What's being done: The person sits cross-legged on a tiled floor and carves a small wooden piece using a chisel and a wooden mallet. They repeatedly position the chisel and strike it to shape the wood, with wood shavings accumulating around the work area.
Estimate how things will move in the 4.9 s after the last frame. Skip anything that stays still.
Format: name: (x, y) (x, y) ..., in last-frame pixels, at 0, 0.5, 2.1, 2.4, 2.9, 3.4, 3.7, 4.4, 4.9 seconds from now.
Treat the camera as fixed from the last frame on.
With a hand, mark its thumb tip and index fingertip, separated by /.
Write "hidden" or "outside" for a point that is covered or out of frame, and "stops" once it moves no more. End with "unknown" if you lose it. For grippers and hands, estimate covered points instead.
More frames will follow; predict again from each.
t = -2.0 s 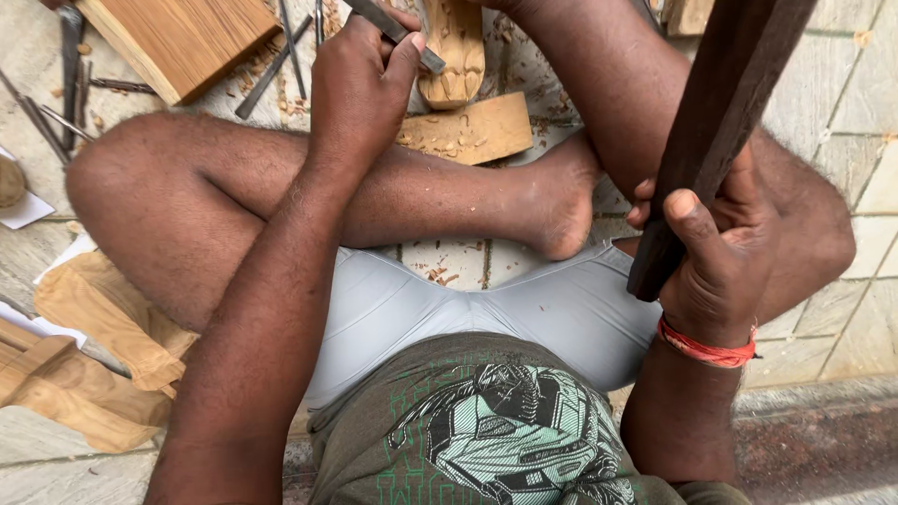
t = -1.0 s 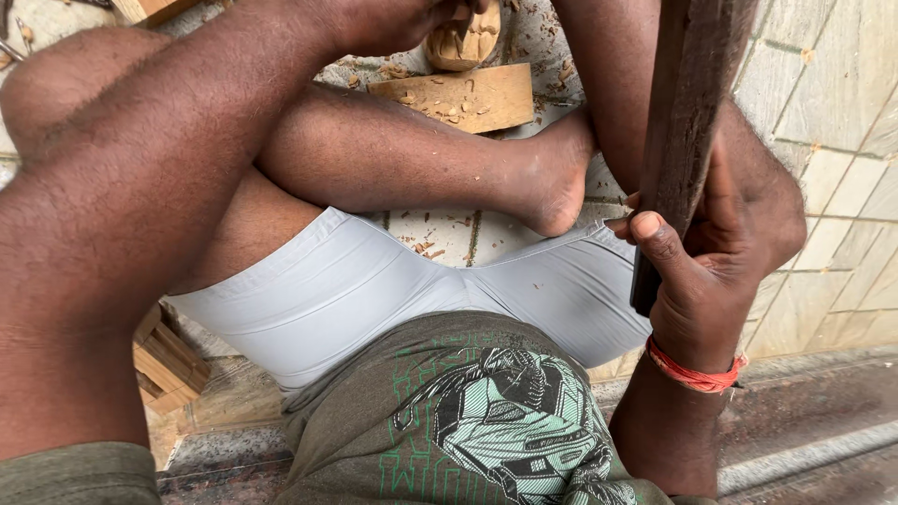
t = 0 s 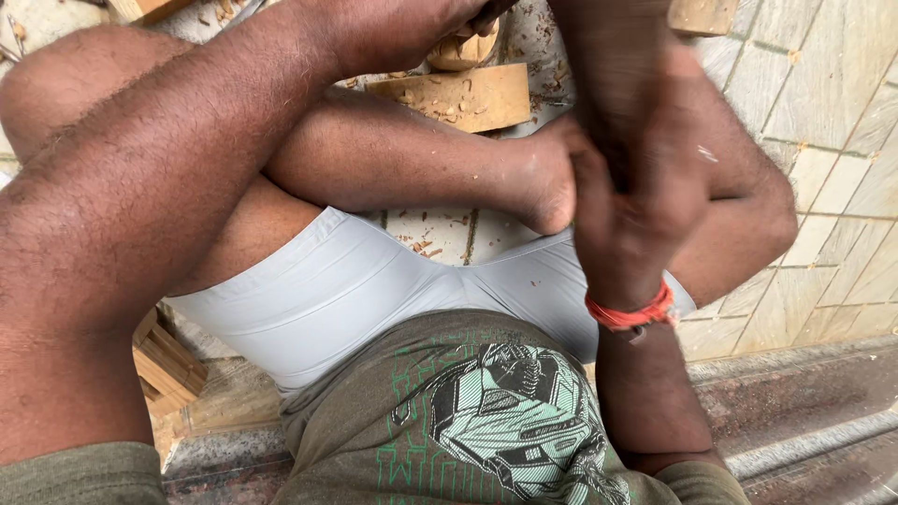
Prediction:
dark wooden mallet: (615, 63) (621, 68) (640, 88) (561, 70) (685, 81) (657, 80) (638, 46) (618, 38) (594, 36)
wide flat steel chisel: (484, 17) (487, 14) (481, 38) (464, 19) outside outside outside hidden hidden
left hand: (472, 19)/(475, 19) outside/(467, 26) (455, 30)/(475, 22) (460, 32)/(479, 34) outside outside outside outside/(430, 2) (448, 1)/(427, 17)
right hand: (569, 145)/(650, 76) (569, 155)/(684, 83) (580, 164)/(712, 131) (550, 152)/(638, 100) (626, 150)/(733, 86) (596, 148)/(720, 64) (602, 100)/(680, 23) (542, 47)/(560, 17) (558, 58)/(580, 22)

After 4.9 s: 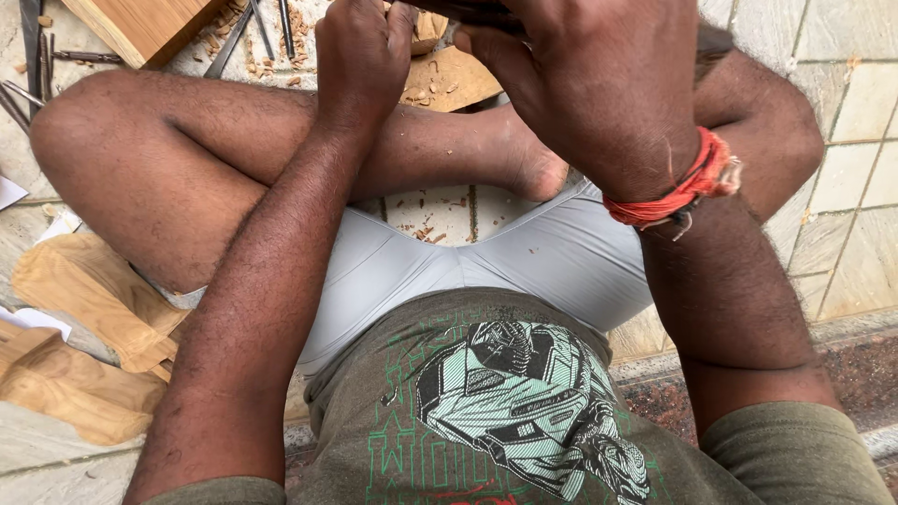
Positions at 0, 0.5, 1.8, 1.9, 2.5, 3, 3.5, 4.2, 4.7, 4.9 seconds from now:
dark wooden mallet: (512, 11) (527, 19) (482, 11) (469, 16) (638, 1) (772, 100) (763, 145) (733, 143) stops
left hand: (402, 5)/(387, 25) (404, 10)/(389, 34) (400, 34)/(380, 30) (410, 36)/(382, 9) (401, 7)/outside outside outside outside (272, 4)/outside (279, 14)/(243, 4)
right hand: (484, 42)/(491, 3) (489, 44)/(488, 8) (526, 68)/outside (520, 67)/outside (595, 59)/outside (727, 170)/(752, 115) (727, 189)/(725, 178) (701, 180)/(704, 161) (707, 176)/(707, 151) (699, 176)/(702, 150)

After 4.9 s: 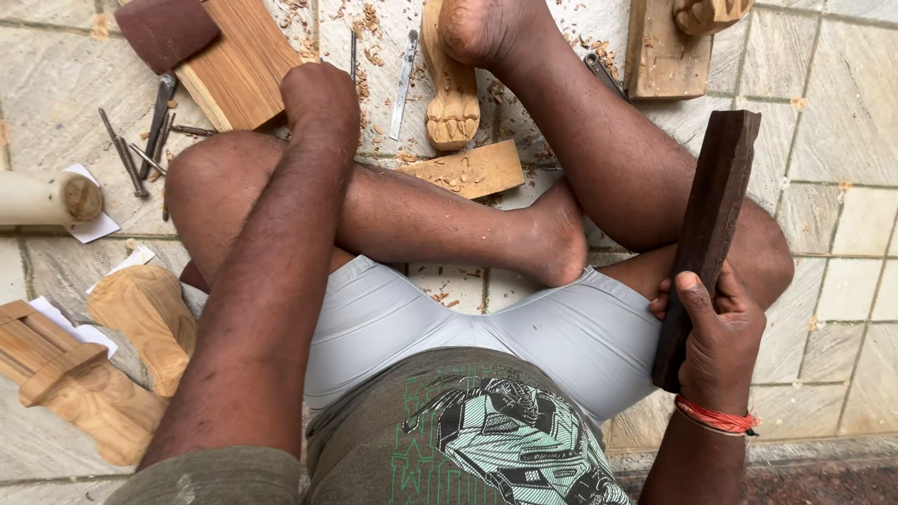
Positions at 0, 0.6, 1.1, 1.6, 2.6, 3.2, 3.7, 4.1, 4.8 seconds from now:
dark wooden mallet: (706, 245) (704, 244) (701, 239) (599, 270) (562, 235) (559, 235) (554, 233) (555, 226) (547, 239)
narrow steel gouge: hidden (370, 77) (410, 95) (456, 182) (451, 182) (450, 183) (447, 181) (445, 182) (437, 178)
left hand: (339, 114)/(312, 106) (371, 65)/(370, 58) (421, 90)/(419, 87) (457, 210)/(489, 185) (458, 207)/(495, 187) (457, 211)/(493, 187) (453, 205)/(492, 183) (449, 206)/(490, 184) (428, 201)/(471, 183)
right hand: (682, 274)/(687, 251) (681, 274)/(687, 251) (677, 269)/(687, 242) (617, 247)/(613, 221) (543, 222)/(551, 200) (538, 221)/(547, 203) (549, 209)/(548, 192) (551, 209)/(551, 192) (561, 206)/(545, 187)

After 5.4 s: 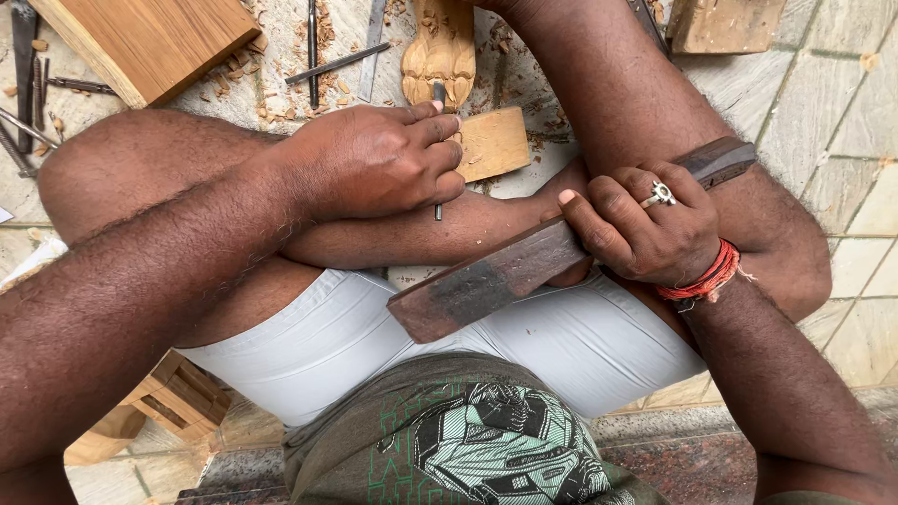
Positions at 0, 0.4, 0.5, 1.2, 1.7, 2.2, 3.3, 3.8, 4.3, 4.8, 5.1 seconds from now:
dark wooden mallet: (568, 243) (556, 220) (547, 235) (555, 227) (571, 256) (560, 246) (737, 389) (729, 341) (748, 337) (732, 288) (720, 298)
narrow steel gouge: (438, 151) (439, 152) (440, 153) (439, 150) (428, 121) (453, 148) hidden (453, 32) (431, 63) (409, 94) (365, 87)
carved wooden paw leg: (439, 49) (439, 49) (439, 49) (439, 49) (439, 49) (439, 49) outside (354, 47) (281, 155) (426, 141) (423, 162)
left hand: (432, 178)/(434, 164) (432, 186)/(433, 168) (430, 185)/(432, 169) (428, 170)/(430, 161) (423, 131)/(437, 135) (453, 171)/(511, 153) (401, 8)/(453, 7) (424, 50)/(417, 47) (342, 125)/(332, 122) (443, 139)/(380, 117) (387, 32)/(377, 96)
right hand: (568, 217)/(568, 184) (575, 196)/(562, 169) (574, 200)/(560, 170) (579, 208)/(550, 177) (584, 213)/(584, 181) (561, 222)/(557, 184) (674, 396)/(718, 411) (701, 356)/(772, 368) (726, 344)/(802, 354) (698, 307)/(770, 315) (686, 315)/(750, 323)

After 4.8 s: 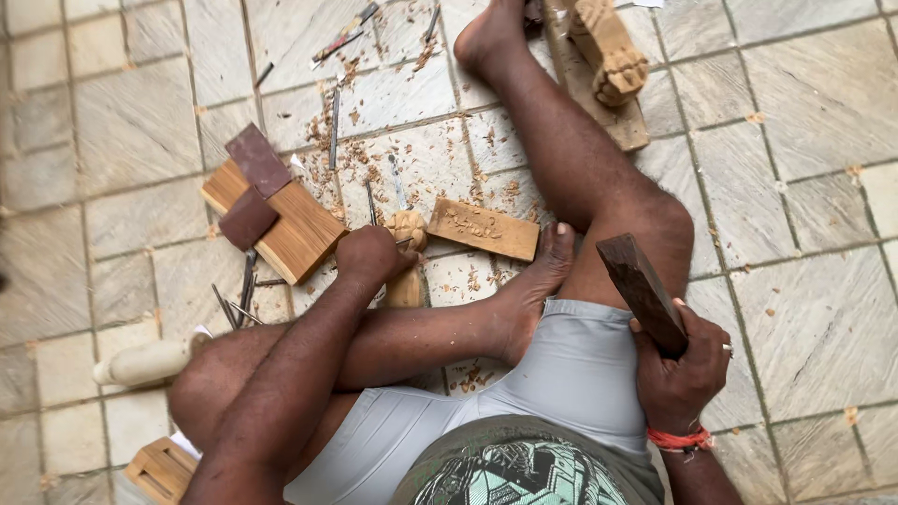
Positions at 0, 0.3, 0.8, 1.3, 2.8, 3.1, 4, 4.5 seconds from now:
narrow steel gouge: (396, 244) (352, 238) (350, 193) (344, 184) hidden hidden (353, 280) (353, 280)
thin dark steel chisel: (374, 241) (374, 241) (374, 241) (374, 241) (374, 241) (374, 241) (374, 241) (366, 223)
carved wooden paw leg: (404, 264) (381, 259) stops
small rectangular wood block: (484, 229) (484, 229) (484, 229) (484, 229) (442, 217) (466, 192) (412, 176) (412, 176)
left hand: (422, 264)/(384, 263) (357, 211)/(367, 245) (365, 188)/(373, 188) (361, 195)/(362, 184) (412, 232)/(390, 218) (446, 187)/(448, 166) (354, 243)/(360, 239) (356, 249)/(352, 253)
right hand: (632, 321)/(679, 304) (632, 333)/(671, 317) (626, 324)/(658, 314) (624, 322)/(655, 314) (614, 322)/(647, 305) (626, 323)/(659, 322) stops

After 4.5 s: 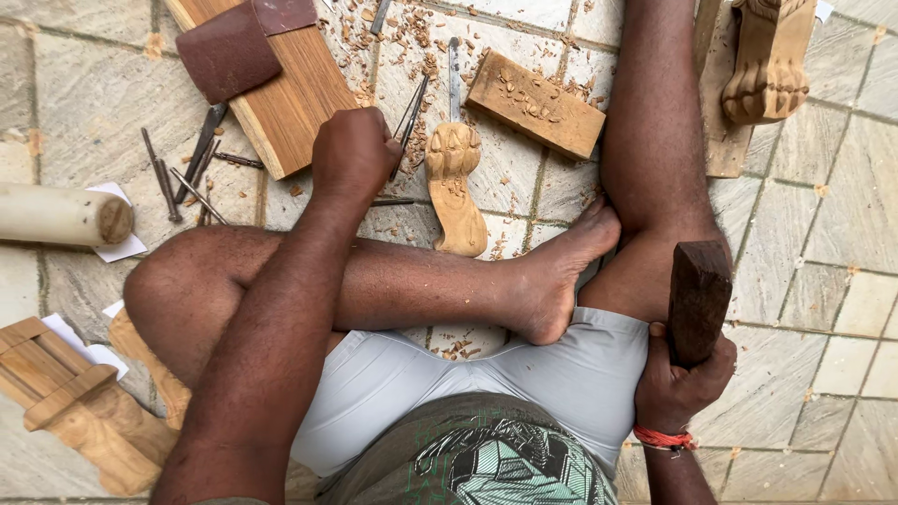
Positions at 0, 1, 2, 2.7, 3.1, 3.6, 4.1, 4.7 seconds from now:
dark wooden mallet: (699, 302) (701, 303) (720, 303) (555, 104) (515, 112) (716, 235) (746, 231) (722, 249)
thin dark steel chisel: (407, 115) (415, 109) (455, 78) (459, 83) (454, 98) (385, 179) (378, 221) (369, 224)
left hand: (390, 146)/(383, 148) (427, 150)/(421, 137) (457, 124)/(451, 107) (456, 125)/(448, 106) (455, 128)/(449, 112) (348, 186)/(349, 188) (359, 197)/(352, 195) (480, 204)/(410, 147)
right hand: (655, 324)/(691, 335) (655, 324)/(693, 337) (666, 322)/(716, 323) (537, 160)/(576, 73) (543, 186)/(567, 96) (692, 277)/(744, 233) (691, 285)/(765, 260) (675, 284)/(751, 283)

